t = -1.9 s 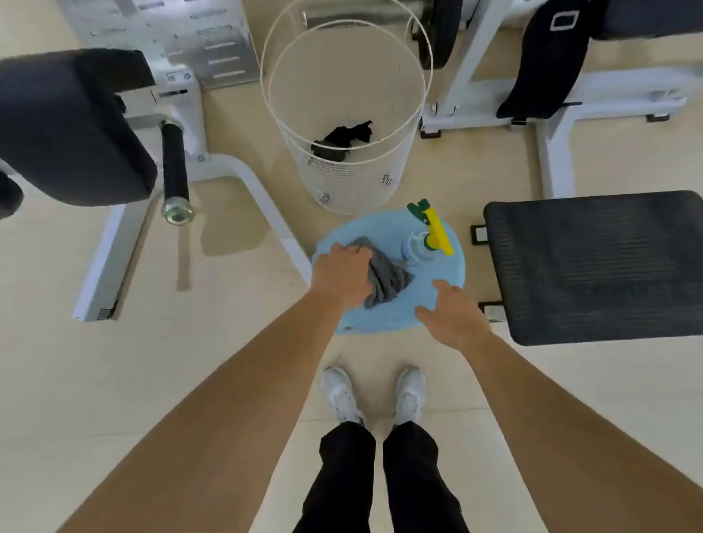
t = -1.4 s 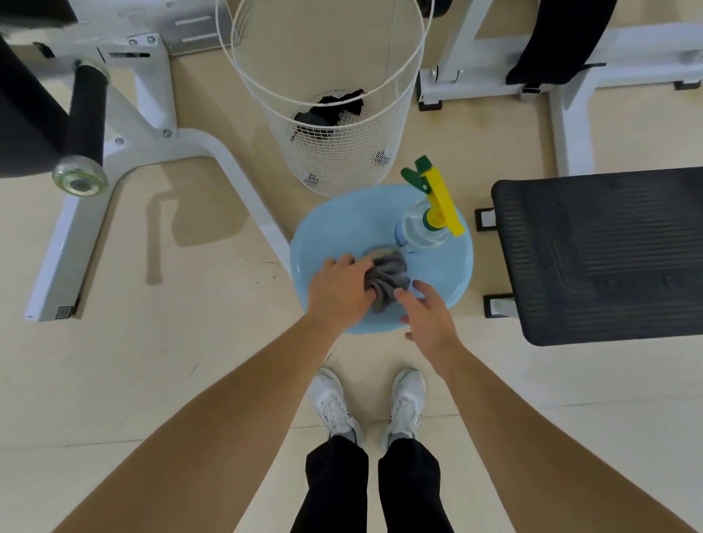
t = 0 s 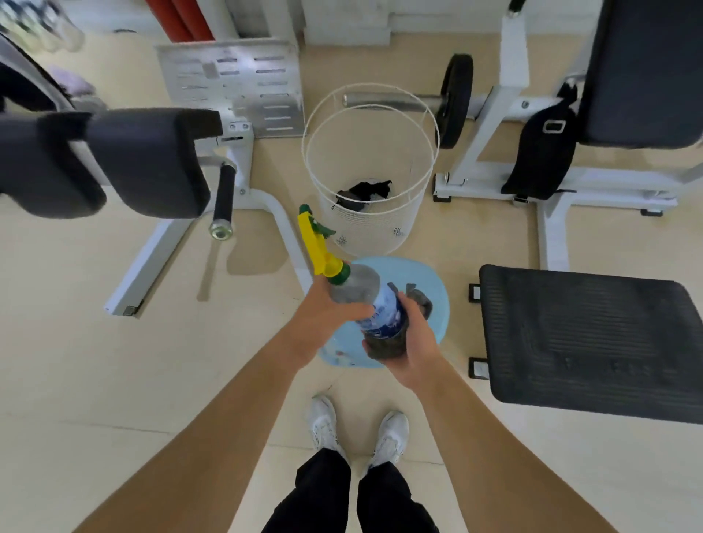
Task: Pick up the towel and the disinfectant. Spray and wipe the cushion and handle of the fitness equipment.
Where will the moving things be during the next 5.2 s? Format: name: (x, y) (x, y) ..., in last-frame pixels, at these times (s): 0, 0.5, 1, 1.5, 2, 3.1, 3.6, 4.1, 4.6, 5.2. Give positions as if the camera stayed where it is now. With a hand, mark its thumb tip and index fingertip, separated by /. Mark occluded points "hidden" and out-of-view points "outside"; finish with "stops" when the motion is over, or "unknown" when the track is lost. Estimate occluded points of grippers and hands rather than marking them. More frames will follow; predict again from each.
gray towel: (395, 335) (391, 296) (364, 287) outside outside outside outside (26, 146) outside (40, 197)
disinfectant spray bottle with yellow trigger head: (360, 292) (333, 204) (243, 146) outside outside outside outside (20, 257) (27, 265) outside
left hand: (375, 315)/(366, 276) (311, 135)/(334, 170) outside outside outside outside outside (4, 227)/(6, 212) (9, 230)/(8, 221) outside
right hand: (394, 296)/(375, 303) (380, 217)/(327, 245) (301, 152)/(247, 221) outside outside outside outside (17, 143)/(34, 128) outside/(4, 132) (59, 215)/(28, 206)

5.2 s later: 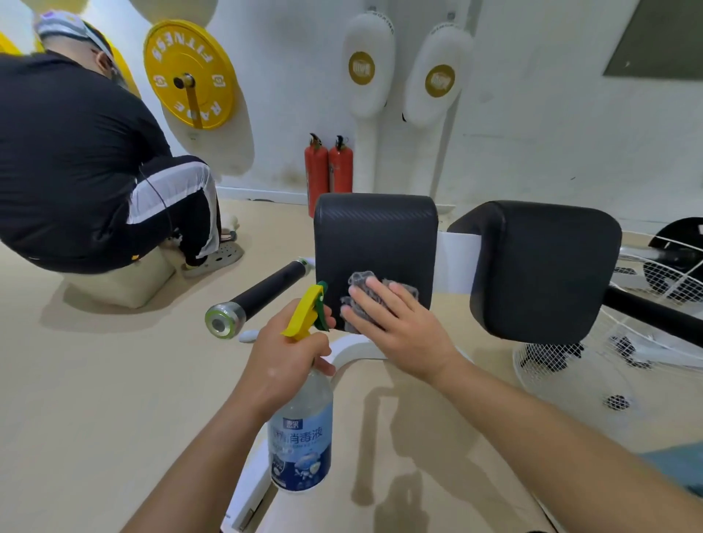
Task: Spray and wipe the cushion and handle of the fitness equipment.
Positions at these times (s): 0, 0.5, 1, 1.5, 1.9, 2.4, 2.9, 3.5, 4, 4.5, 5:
gray towel: (368, 292) (338, 289) (323, 251) (392, 227) (445, 282) (420, 214) (421, 204) (449, 244) (425, 332) (466, 302) (435, 306)
disinfectant spray bottle with yellow trigger head: (301, 409) (298, 400) (297, 398) (328, 398) (364, 387) (381, 392) (382, 388) (395, 390) (398, 416) (399, 442) (359, 441)
left hand: (329, 346)/(332, 327) (313, 341)/(320, 325) (313, 340)/(316, 321) (341, 341)/(349, 322) (384, 329)/(391, 310) (398, 330)/(401, 317) (396, 321)/(403, 303) (405, 330)/(418, 311) (408, 351)/(416, 337) (414, 385)/(416, 374) (372, 390)/(374, 365)
right hand: (376, 322)/(348, 303) (350, 315)/(325, 300) (332, 278)/(314, 267) (403, 246)/(392, 225) (450, 305)/(443, 279) (417, 237)/(418, 209) (412, 221)/(420, 193) (450, 250)/(456, 233) (423, 339)/(419, 350) (470, 311)/(455, 319) (416, 316)/(407, 313)

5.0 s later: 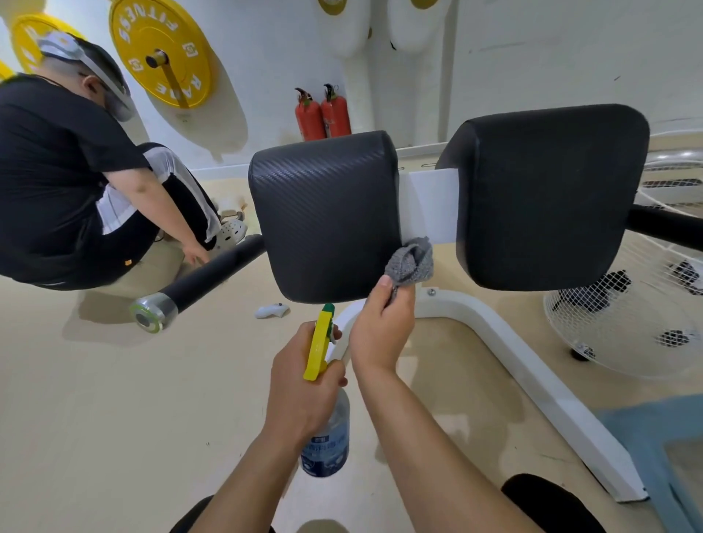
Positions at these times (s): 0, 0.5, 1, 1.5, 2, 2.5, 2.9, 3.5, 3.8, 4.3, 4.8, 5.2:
gray towel: (410, 264) (317, 321) (336, 321) (371, 279) (241, 193) (265, 272) (236, 202) (251, 269) (248, 253) (318, 314) (285, 299) (405, 295)
disinfectant spray bottle with yellow trigger head: (325, 423) (278, 432) (303, 429) (278, 411) (250, 411) (240, 406) (252, 397) (252, 409) (238, 403) (243, 415) (247, 422) (294, 394)
left hand: (338, 367)/(341, 339) (291, 377)/(290, 345) (311, 371)/(314, 345) (283, 352)/(284, 339) (248, 360)/(258, 327) (239, 361)/(251, 330) (250, 349)/(258, 319) (253, 360)/(263, 329) (235, 355)/(243, 323) (242, 366)/(250, 333) (254, 367)/(251, 345) (299, 339)/(306, 310)
right hand: (387, 278)/(380, 275) (322, 317)/(314, 305) (326, 330)/(318, 327) (376, 266)/(360, 275) (258, 211)/(249, 190) (289, 265)/(276, 260) (235, 216)/(252, 213) (261, 260)/(273, 254) (258, 254)/(277, 249) (350, 314)/(338, 308) (304, 315)/(299, 306) (423, 288)/(426, 299)

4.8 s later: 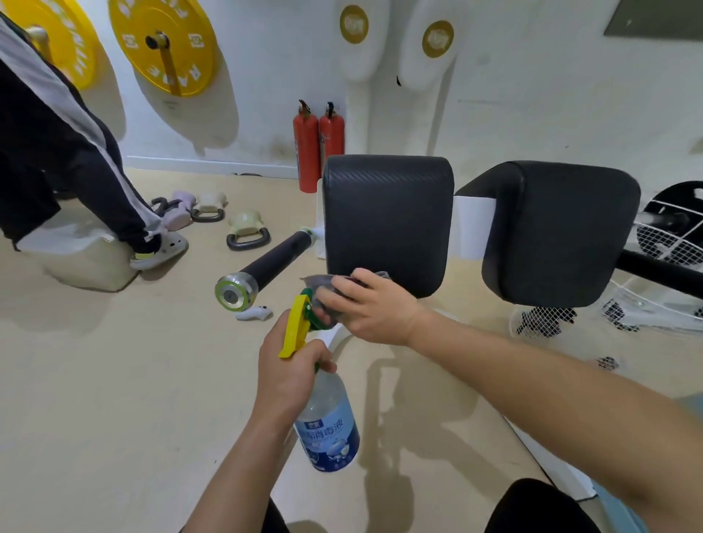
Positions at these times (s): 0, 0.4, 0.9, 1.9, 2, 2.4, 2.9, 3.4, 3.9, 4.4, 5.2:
gray towel: (330, 295) (440, 301) (473, 206) (474, 103) (461, 103) (388, 133) (394, 136) (336, 159) (347, 174) (360, 188) (387, 164)
disinfectant spray bottle with yellow trigger head: (322, 402) (363, 378) (387, 232) (269, 65) (266, 70) (245, 104) (252, 116) (263, 132) (263, 127) (265, 129) (277, 151)
left hand: (326, 352)/(326, 331) (368, 329)/(374, 303) (390, 186)/(389, 141) (314, 73)/(347, 62) (310, 78)/(342, 69) (291, 108)/(310, 106) (295, 120)/(307, 117) (305, 132)/(322, 126) (298, 129)/(316, 125) (292, 127)/(311, 131) (308, 158)/(318, 151)
right hand: (348, 311)/(341, 303) (459, 296)/(459, 306) (478, 218)/(494, 187) (482, 95)/(484, 105) (468, 99)/(465, 103) (388, 121)/(409, 139) (380, 139)/(407, 137) (320, 164)/(337, 163) (338, 173)/(353, 178) (341, 188)/(359, 194) (382, 162)/(390, 167)

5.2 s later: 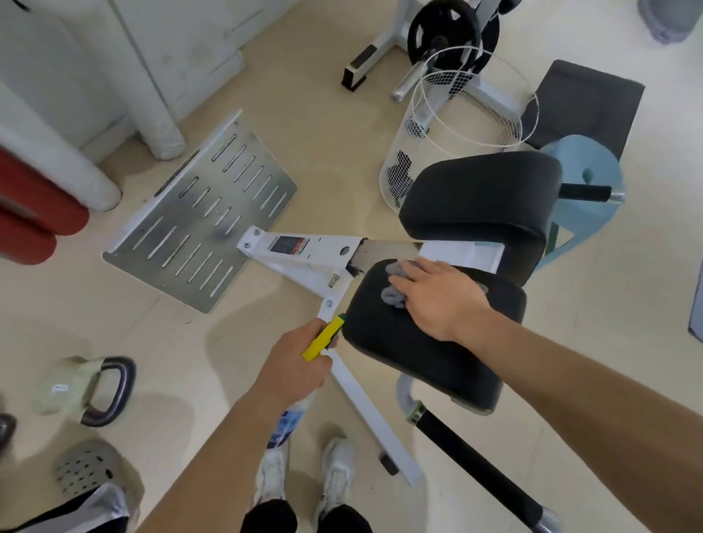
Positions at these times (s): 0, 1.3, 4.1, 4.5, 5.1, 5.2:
gray towel: (397, 286) (385, 298) (458, 400) (471, 419) (395, 361) (375, 347)
disinfectant spray bottle with yellow trigger head: (294, 404) (296, 343) (380, 435) (354, 443) (324, 440) (311, 434)
left hand: (318, 361)/(333, 351) (302, 347)/(323, 326) (378, 443)/(398, 428) (347, 453)/(371, 439) (318, 452)/(339, 436) (309, 446)/(327, 424)
right hand: (405, 297)/(388, 279) (394, 325)/(373, 293) (475, 406)/(475, 390) (481, 414)/(468, 425) (428, 397)/(406, 365) (402, 376)/(381, 346)

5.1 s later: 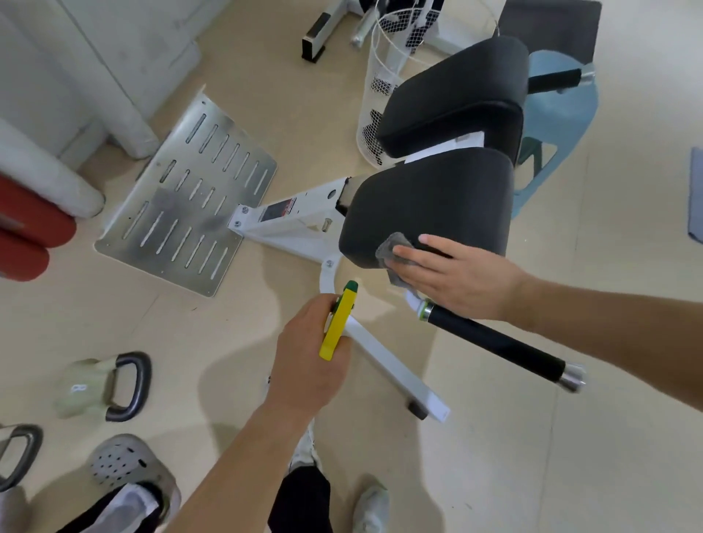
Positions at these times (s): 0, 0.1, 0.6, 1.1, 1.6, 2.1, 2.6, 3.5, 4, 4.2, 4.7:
gray towel: (395, 255) (373, 249) (407, 253) (342, 210) (372, 169) (330, 270) (342, 199) (349, 273) (349, 189) (383, 174) (510, 167)
disinfectant spray bottle with yellow trigger head: (336, 325) (322, 321) (312, 304) (292, 288) (290, 268) (265, 262) (269, 255) (288, 241) (299, 227) (307, 215) (382, 136)
left hand: (333, 341)/(350, 316) (323, 334)/(336, 308) (312, 319)/(326, 292) (289, 305)/(304, 280) (300, 263)/(314, 252) (274, 259)/(286, 244) (272, 262)/(284, 244) (293, 247)/(305, 229) (301, 239)/(316, 218) (309, 228)/(325, 205) (392, 146)/(419, 120)
right hand: (434, 280)/(407, 258) (405, 270)/(379, 247) (446, 282)/(417, 256) (358, 210)/(347, 201) (392, 171)/(380, 157) (337, 257)/(344, 266) (352, 186)/(366, 194) (348, 265)/(373, 268) (360, 172)/(370, 183) (393, 156)/(405, 168) (531, 162)/(529, 187)

